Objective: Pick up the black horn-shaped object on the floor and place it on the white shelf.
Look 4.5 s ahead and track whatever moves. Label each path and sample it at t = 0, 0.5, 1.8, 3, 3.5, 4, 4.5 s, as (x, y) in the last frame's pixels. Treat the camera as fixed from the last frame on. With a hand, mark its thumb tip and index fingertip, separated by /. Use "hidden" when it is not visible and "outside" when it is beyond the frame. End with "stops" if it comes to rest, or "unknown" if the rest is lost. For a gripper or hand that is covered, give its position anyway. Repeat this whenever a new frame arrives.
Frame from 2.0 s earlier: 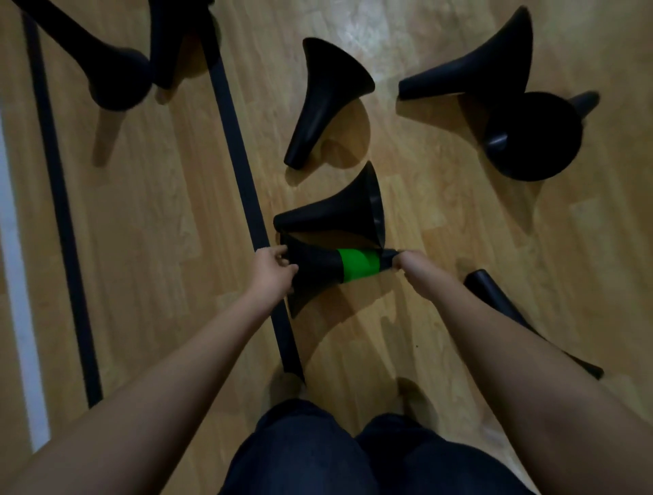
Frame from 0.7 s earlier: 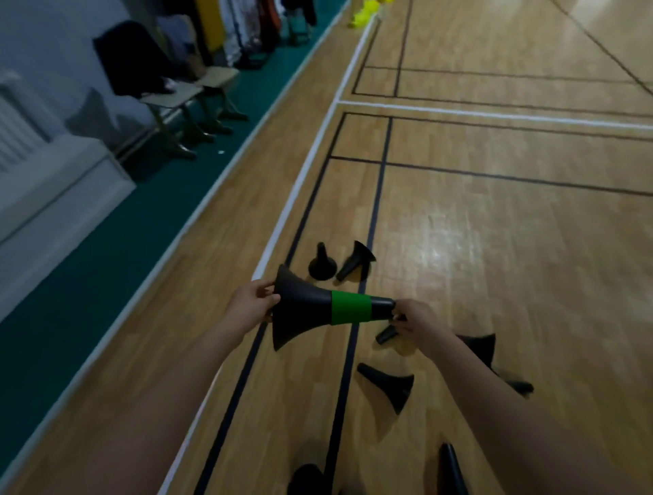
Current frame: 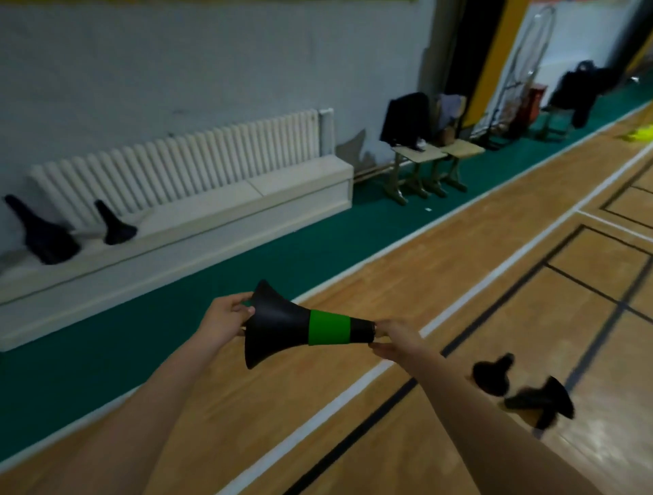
black horn-shaped cone with green band: (296, 327) (205, 295) (45, 247) (41, 216) (61, 242) stops
left hand: (251, 311)/(253, 298) (128, 274)/(130, 263) outside outside (2, 219)/(9, 222) outside (40, 163)/(42, 166)
right hand: (376, 332)/(369, 327) (249, 259)/(248, 255) (61, 181)/(62, 181) outside/(6, 150) outside/(4, 174) (19, 176)/(18, 176) (66, 145)/(63, 151)

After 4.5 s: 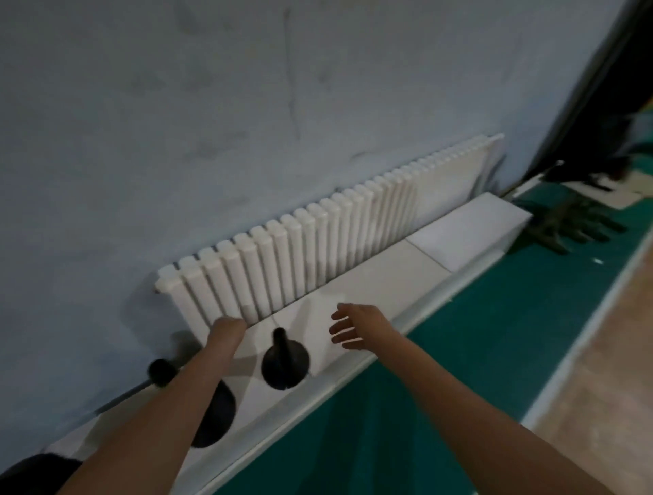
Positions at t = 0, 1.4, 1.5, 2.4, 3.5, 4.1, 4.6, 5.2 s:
left hand: (247, 326)/(250, 330) outside outside unknown

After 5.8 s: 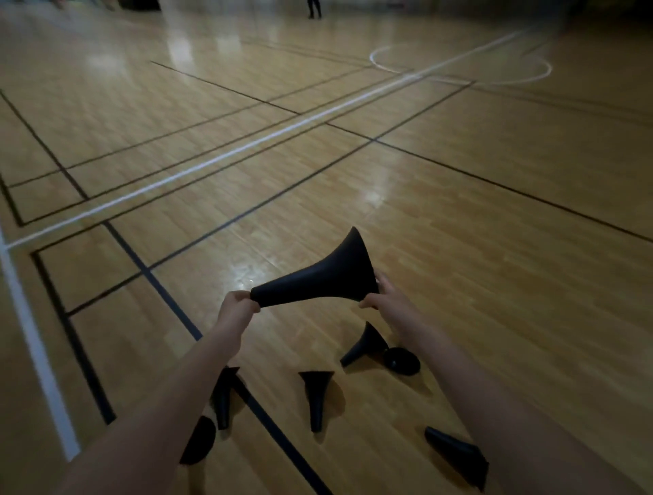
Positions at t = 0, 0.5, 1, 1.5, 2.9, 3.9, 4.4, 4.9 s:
black horn-shaped cone: (329, 278) (181, 332) outside hidden hidden hidden hidden hidden
left hand: (256, 309)/(258, 300) (13, 428)/outside unknown
right hand: (360, 303)/(361, 268) (247, 359)/(217, 314) outside unknown

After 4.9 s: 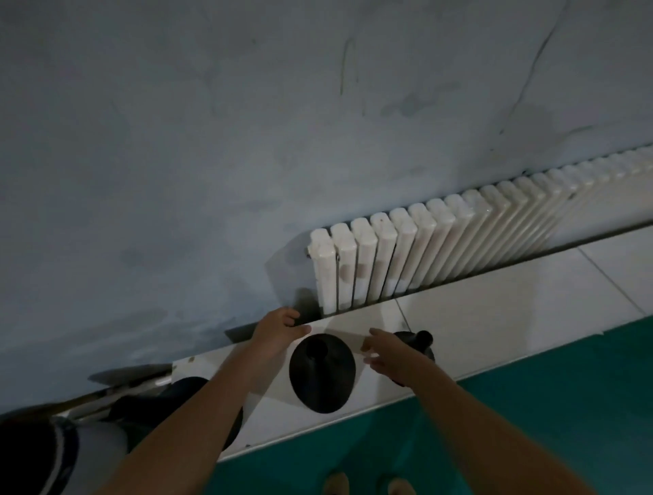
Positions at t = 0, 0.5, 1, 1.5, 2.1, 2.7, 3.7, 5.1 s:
left hand: (311, 330)/(298, 317) (434, 334)/(424, 328) outside unknown
right hand: (363, 348)/(368, 338) (510, 388)/(501, 388) outside unknown

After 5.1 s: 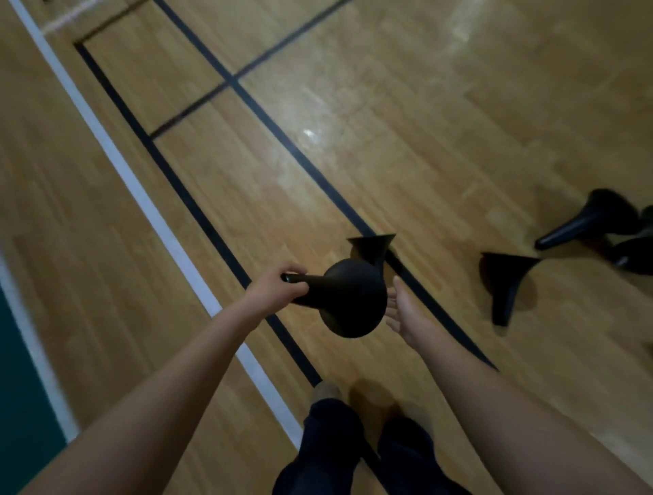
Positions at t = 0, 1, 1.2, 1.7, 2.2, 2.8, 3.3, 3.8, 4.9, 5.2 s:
black horn-shaped cone: (341, 296) outside hidden hidden hidden hidden hidden hidden hidden hidden

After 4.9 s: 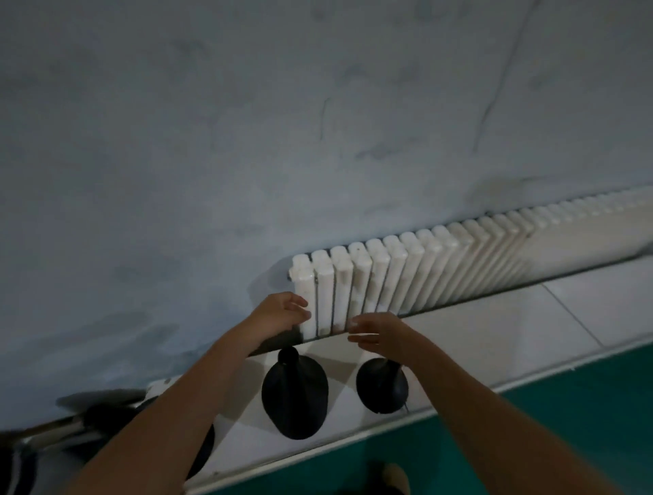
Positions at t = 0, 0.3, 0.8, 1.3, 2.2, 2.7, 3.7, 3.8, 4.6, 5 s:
left hand: (308, 318)/(307, 309) (397, 342)/(399, 336) outside unknown
right hand: (356, 328)/(350, 326) (463, 361)/(451, 358) outside unknown

